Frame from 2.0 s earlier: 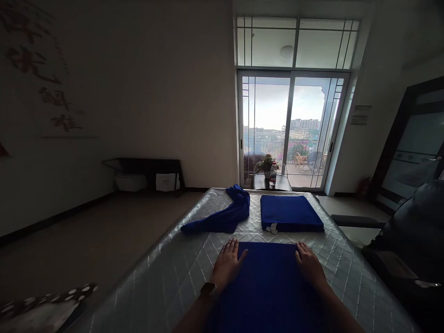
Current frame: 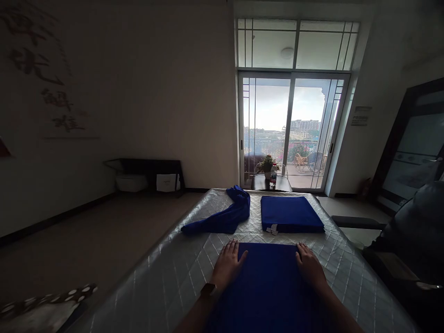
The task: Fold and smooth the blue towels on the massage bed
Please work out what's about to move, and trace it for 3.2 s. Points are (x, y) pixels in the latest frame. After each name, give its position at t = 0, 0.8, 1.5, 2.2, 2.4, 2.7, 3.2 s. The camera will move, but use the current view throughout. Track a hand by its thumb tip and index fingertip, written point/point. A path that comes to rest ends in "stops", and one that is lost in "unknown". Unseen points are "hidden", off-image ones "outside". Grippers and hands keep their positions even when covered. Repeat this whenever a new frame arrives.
left hand: (247, 252)/(238, 242) (247, 252)/(238, 242) (245, 252)/(236, 241) (307, 260)/(299, 248) (286, 258)/(279, 246) (244, 252)/(237, 243) (242, 254)/(234, 243)
right hand: (298, 253)/(296, 244) (299, 254)/(295, 242) (290, 258)/(294, 245) (293, 265)/(291, 248) (293, 259)/(294, 246) stops

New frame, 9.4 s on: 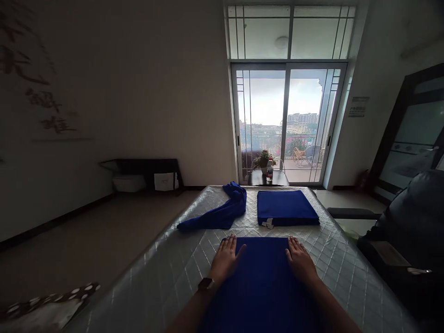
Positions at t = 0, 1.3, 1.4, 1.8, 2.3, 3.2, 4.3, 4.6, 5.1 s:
left hand: (244, 247)/(238, 237) (240, 247)/(233, 238) (238, 246)/(229, 238) (256, 245)/(248, 236) (287, 254)/(280, 242) (236, 247)/(227, 238) (236, 247)/(227, 237) (237, 247)/(227, 238) (284, 251)/(278, 239)

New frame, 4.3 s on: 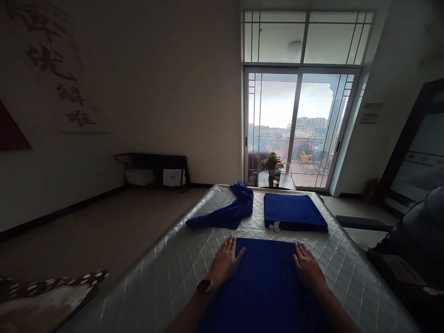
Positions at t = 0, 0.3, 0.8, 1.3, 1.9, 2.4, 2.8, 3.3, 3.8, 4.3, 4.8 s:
left hand: (244, 248)/(234, 237) (244, 249)/(234, 238) (293, 257)/(286, 244) (266, 251)/(258, 241) (243, 250)/(234, 239) (242, 251)/(232, 239) (242, 250)/(232, 240) (305, 281)/(297, 260) (252, 258)/(243, 245) (245, 259)/(236, 246) (245, 260)/(237, 246)
right hand: (294, 256)/(296, 244) (295, 256)/(296, 244) (296, 258)/(296, 245) (296, 257)/(297, 245) (294, 258)/(293, 245) (293, 259)/(295, 247) (294, 268)/(298, 254) (297, 271)/(295, 255) (296, 268)/(298, 254) (296, 269)/(298, 255) (297, 281)/(299, 265)

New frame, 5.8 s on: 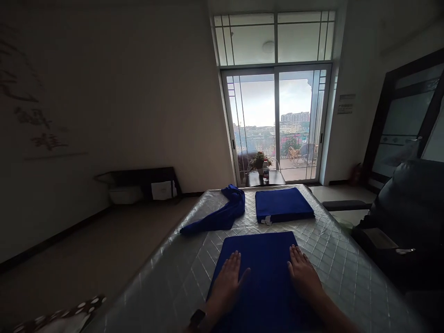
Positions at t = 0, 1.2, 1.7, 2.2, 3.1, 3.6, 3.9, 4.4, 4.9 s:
flat folded blue towel: (262, 278) (259, 279) (258, 278) (258, 274) stops
left hand: (249, 271)/(242, 256) (273, 295)/(269, 270) (230, 304)/(226, 277) (229, 305)/(226, 277) (257, 253)/(249, 242) (239, 252)/(230, 243) (238, 253)/(230, 242) (266, 253)/(259, 241) (271, 243)/(265, 236)
right hand: (290, 264)/(290, 249) (292, 286)/(294, 267) (291, 287)/(293, 267) (283, 254)/(286, 242) (286, 253)/(287, 241) (285, 249)/(285, 237) (283, 243)/(285, 233) stops

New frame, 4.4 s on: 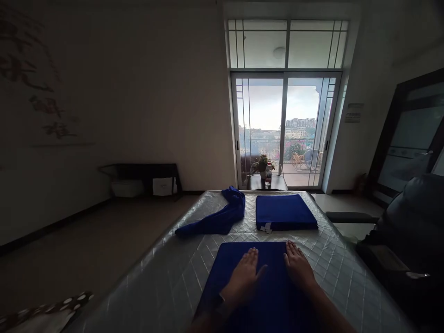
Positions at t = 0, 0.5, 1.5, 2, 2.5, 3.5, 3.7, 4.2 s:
left hand: (265, 266)/(258, 251) (270, 256)/(264, 246) (234, 254)/(225, 245) (252, 261)/(246, 247) (247, 274)/(241, 258) (238, 274)/(230, 253) (271, 286)/(265, 254) (272, 294)/(268, 270)
right hand: (287, 257)/(286, 244) (287, 257)/(287, 245) (286, 260)/(288, 248) (286, 267)/(288, 253) (286, 267)/(288, 253) (286, 290)/(292, 271) stops

